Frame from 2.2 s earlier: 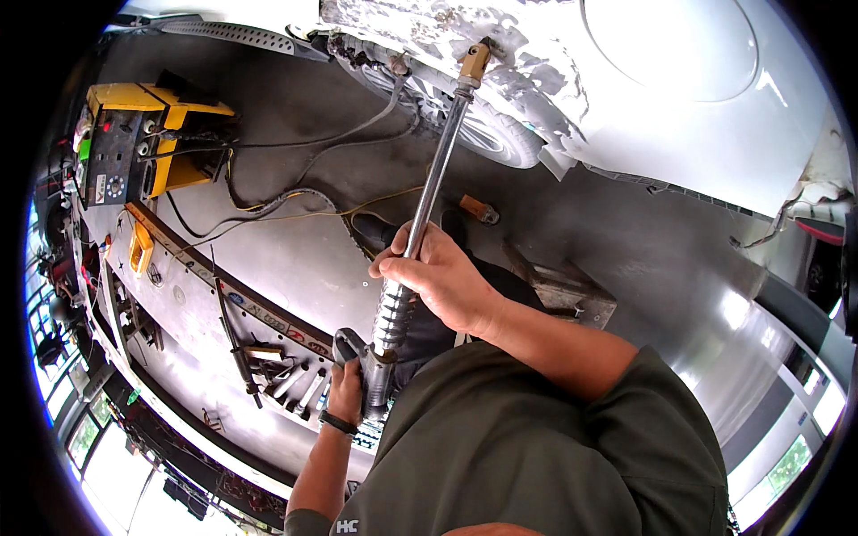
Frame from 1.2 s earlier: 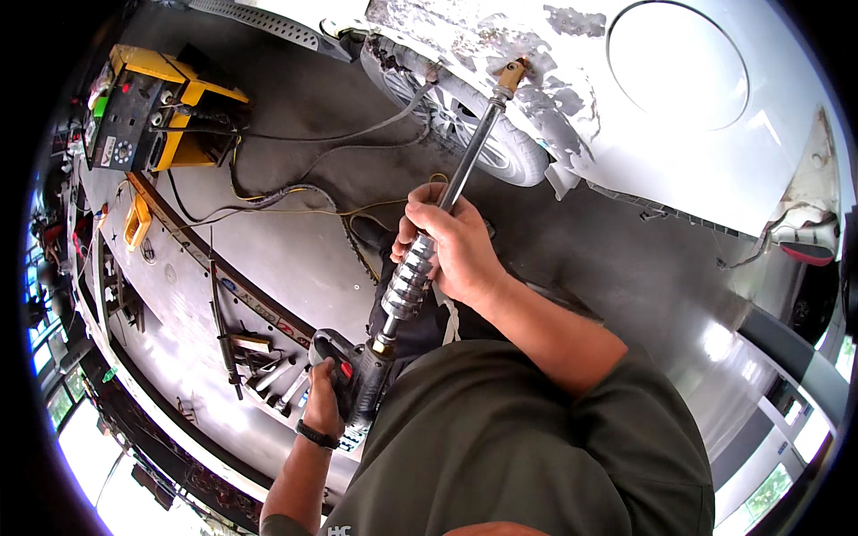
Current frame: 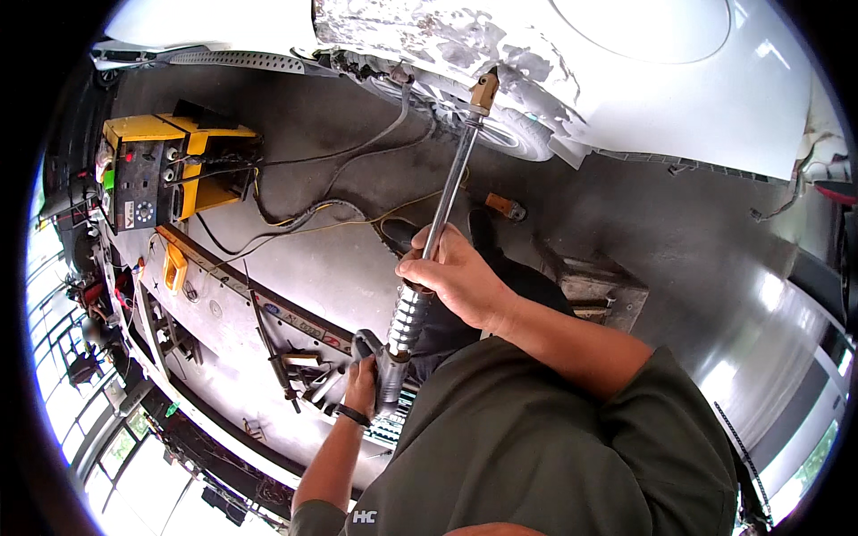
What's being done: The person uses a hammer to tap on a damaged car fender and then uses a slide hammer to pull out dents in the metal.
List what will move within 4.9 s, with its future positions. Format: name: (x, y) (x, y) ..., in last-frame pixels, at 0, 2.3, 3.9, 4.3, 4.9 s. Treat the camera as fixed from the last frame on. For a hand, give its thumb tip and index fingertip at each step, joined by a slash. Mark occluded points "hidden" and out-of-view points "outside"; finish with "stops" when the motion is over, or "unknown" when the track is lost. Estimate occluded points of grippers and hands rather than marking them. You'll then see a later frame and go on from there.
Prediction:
chrome slide hammer dent puller with black grip: (430, 248) (434, 227) (420, 233) (412, 230) (427, 230)
left hand: (368, 354)/(386, 358) (360, 354)/(354, 346) (361, 356)/(380, 357) (351, 360)/(366, 359) (363, 357)/(372, 360)
right hand: (404, 266)/(414, 250) (403, 239)/(410, 226) (375, 259)/(386, 248) (379, 192)/(379, 197) (367, 251)/(372, 253)

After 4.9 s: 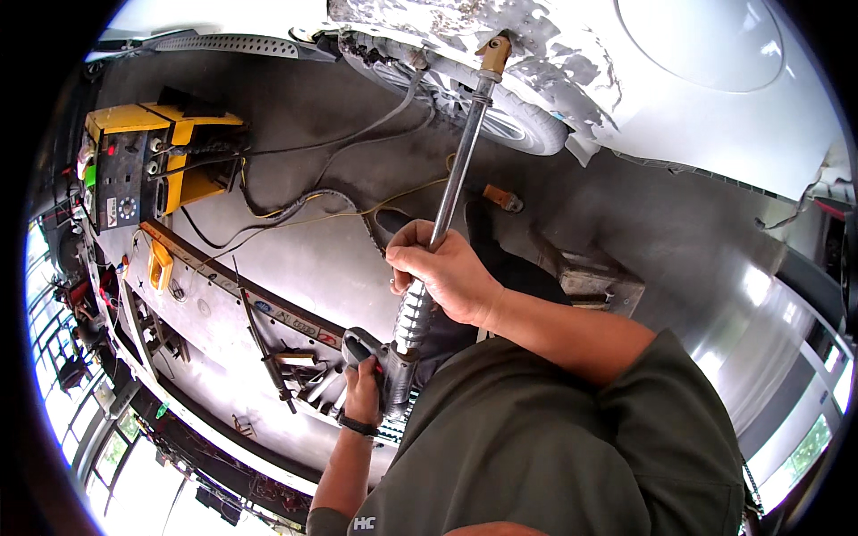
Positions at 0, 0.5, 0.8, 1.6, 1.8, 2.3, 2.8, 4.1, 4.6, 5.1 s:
chrome slide hammer dent puller with black grip: (441, 228) (436, 225) (433, 227) (425, 224) (427, 225) (405, 214) (394, 207) (354, 197) (364, 205) (337, 207)
left hand: (368, 359)/(377, 361) (360, 364)/(374, 362) (362, 362)/(371, 364) (365, 357)/(375, 356) (364, 359)/(374, 357) (349, 354)/(368, 350) (333, 349)/(351, 352) (278, 303)/(301, 311) (298, 338)/(315, 341) (275, 348)/(307, 351)
right hand: (389, 254)/(393, 257) (390, 236)/(388, 240) (409, 192)/(404, 198) (382, 254)/(384, 254) (382, 254)/(383, 253) (361, 242)/(364, 246) (364, 158)/(362, 166) (298, 209)/(314, 207) (311, 228)/(326, 228) (307, 152)/(317, 167)

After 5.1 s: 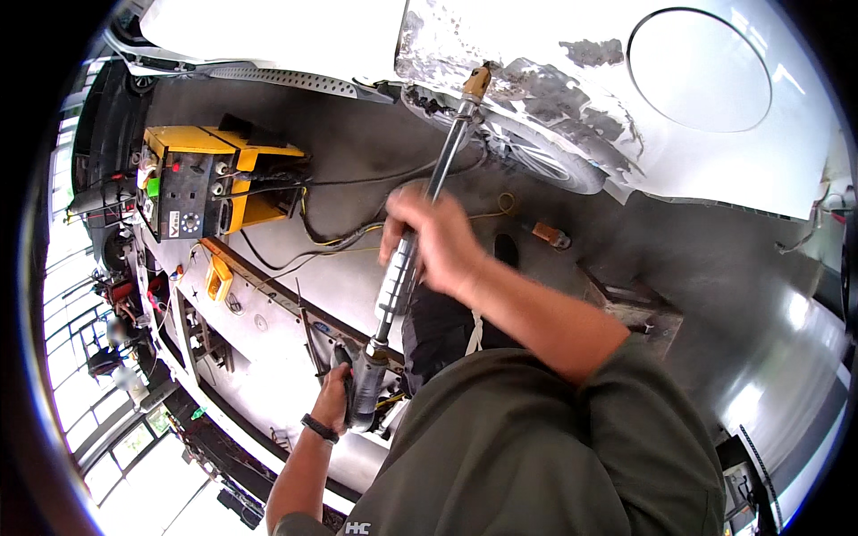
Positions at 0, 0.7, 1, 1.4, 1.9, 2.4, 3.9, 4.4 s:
chrome slide hammer dent puller with black grip: (409, 244) (425, 248) (426, 240) (420, 237) (406, 262) (427, 236) (396, 278) (423, 240)
left hand: (340, 362)/(369, 367) (357, 373)/(379, 374) (358, 364)/(381, 366) (352, 360)/(378, 365) (324, 372)/(351, 377) (343, 364)/(361, 365) (303, 387)/(332, 387) (330, 370)/(352, 371)
right hand: (391, 200)/(399, 212) (374, 266)/(377, 269) (377, 250)/(382, 251) (373, 241)/(375, 244) (352, 268)/(347, 269) (371, 244)/(366, 249) (335, 297)/(330, 299) (371, 246)/(365, 252)

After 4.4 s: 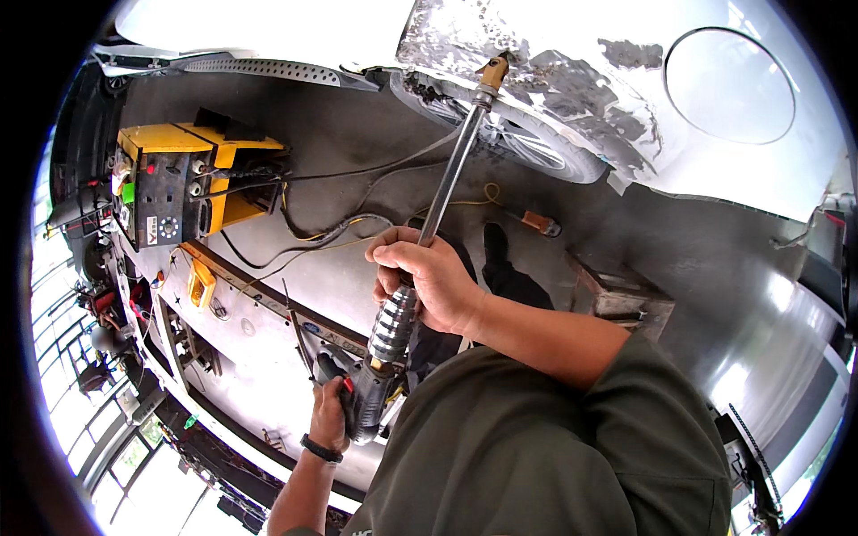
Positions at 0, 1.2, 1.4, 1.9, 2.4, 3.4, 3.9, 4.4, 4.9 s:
chrome slide hammer dent puller with black grip: (428, 237) (388, 294) (422, 292) (510, 308) (442, 324) (389, 308) stops
left hand: (331, 378)/(353, 377) (283, 418)/(299, 412) (292, 386)/(297, 378) (378, 214)/(387, 159) outside (461, 33)/(538, 23) unknown
right hand: (381, 251)/(372, 258) (331, 335)/(320, 336) (380, 336)/(361, 318) (552, 299)/(536, 301) (471, 350)/(465, 346) (413, 332)/(406, 327) (415, 325)/(408, 318) stops

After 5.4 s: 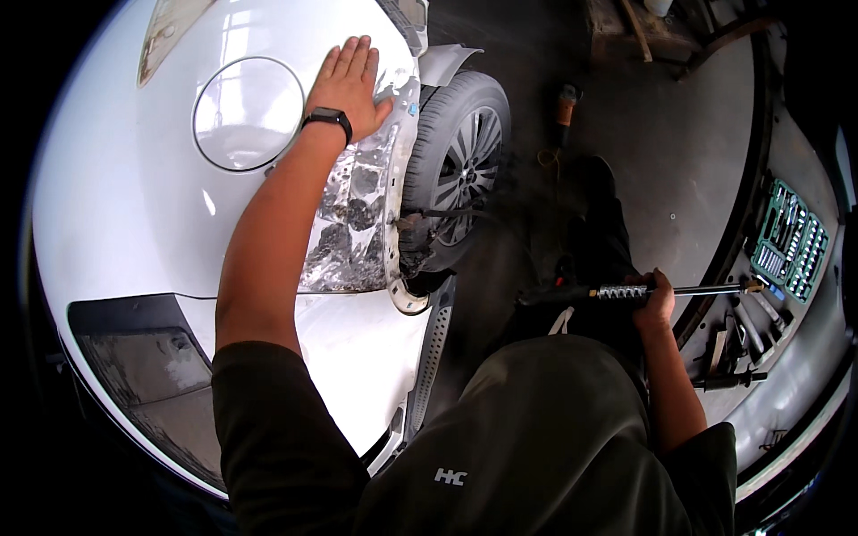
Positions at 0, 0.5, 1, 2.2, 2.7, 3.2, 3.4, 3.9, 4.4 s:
chrome slide hammer dent puller with black grip: (635, 291) (635, 288) (639, 274) (655, 182) (629, 188) (642, 179) (627, 178) (610, 164) (600, 133)
left hand: (384, 94)/(371, 48) (378, 101)/(363, 56) (374, 199)/(335, 153) (374, 193)/(342, 142) (364, 182)/(318, 143) (348, 209)/(293, 180) (348, 199)/(295, 162) (346, 226)/(272, 203) (370, 196)/(306, 160)
right hand: (657, 268)/(650, 277) (655, 267)/(641, 275) (659, 250)/(646, 258) (657, 151)/(652, 158) (627, 166)/(623, 178) (636, 158)/(643, 166) (625, 159)/(627, 169) (596, 157)/(608, 165) (562, 121)/(562, 130)

